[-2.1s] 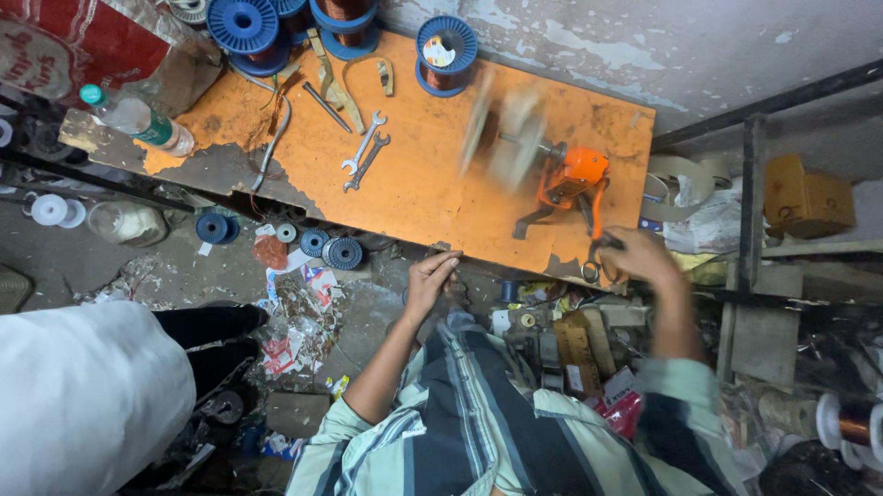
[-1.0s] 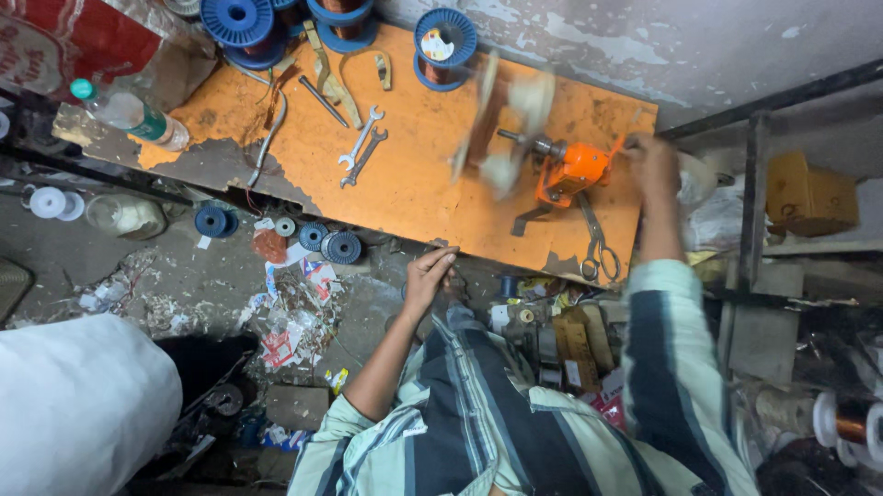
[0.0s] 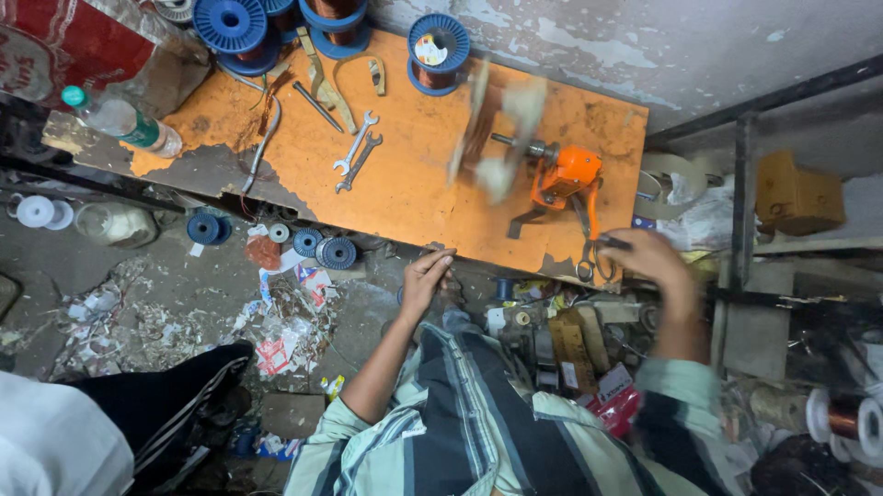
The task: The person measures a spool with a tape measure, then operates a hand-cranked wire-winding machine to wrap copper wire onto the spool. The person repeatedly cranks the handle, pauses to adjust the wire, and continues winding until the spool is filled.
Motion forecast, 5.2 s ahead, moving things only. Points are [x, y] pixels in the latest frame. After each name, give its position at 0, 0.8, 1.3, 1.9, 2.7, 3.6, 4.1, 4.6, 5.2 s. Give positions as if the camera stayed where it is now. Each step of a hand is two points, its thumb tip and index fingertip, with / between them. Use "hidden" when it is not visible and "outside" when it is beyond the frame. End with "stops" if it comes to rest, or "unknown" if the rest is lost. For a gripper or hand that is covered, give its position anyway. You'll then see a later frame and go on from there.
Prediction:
orange winder crank with black handle: [596, 231] [623, 212] [582, 215] [583, 192] [583, 198] [594, 204] [595, 236] [607, 231] [614, 222]
winding frame with cream spools: [498, 135] [499, 135] [492, 131] [494, 132] [496, 131] [501, 142] [510, 141] [513, 124] [489, 144]
right hand: [604, 252]/[608, 237] [642, 231]/[640, 216] [580, 238]/[586, 221] [583, 188]/[591, 184] [560, 208]/[579, 192] [598, 208]/[598, 195] [612, 251]/[607, 236] [621, 249]/[620, 232] [627, 200]/[639, 200]

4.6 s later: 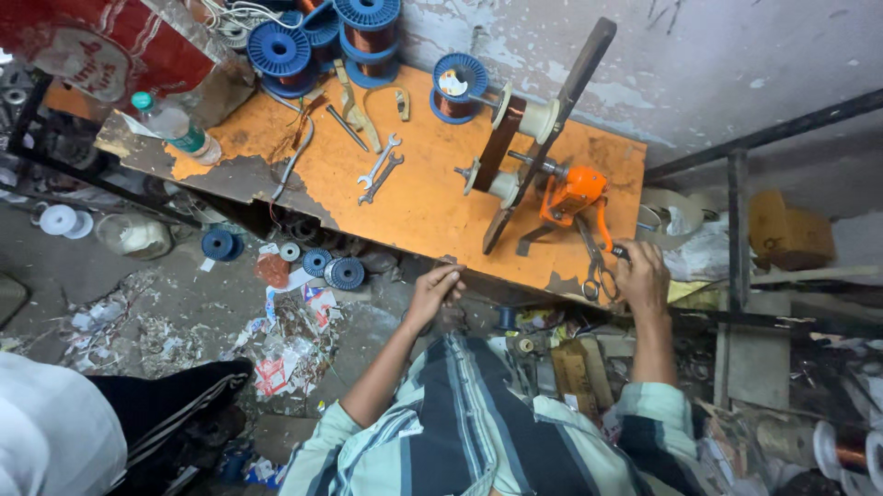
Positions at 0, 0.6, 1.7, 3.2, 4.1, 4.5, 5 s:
orange winder crank with black handle: [607, 240] [613, 230] [578, 219] [608, 160] [609, 159] [580, 221] [624, 203]
winding frame with cream spools: [517, 142] [496, 159] [495, 148] [496, 152] [493, 156] [494, 160] [500, 154]
thin copper wire strand: [457, 269] [455, 253] stops
left hand: [454, 275]/[461, 267] [450, 261]/[456, 254] stops
right hand: [621, 257]/[619, 240] [624, 208]/[635, 209] [572, 228]/[582, 227] [616, 156]/[611, 148] [625, 157]/[616, 149] [577, 227]/[583, 221] [637, 200]/[652, 188]

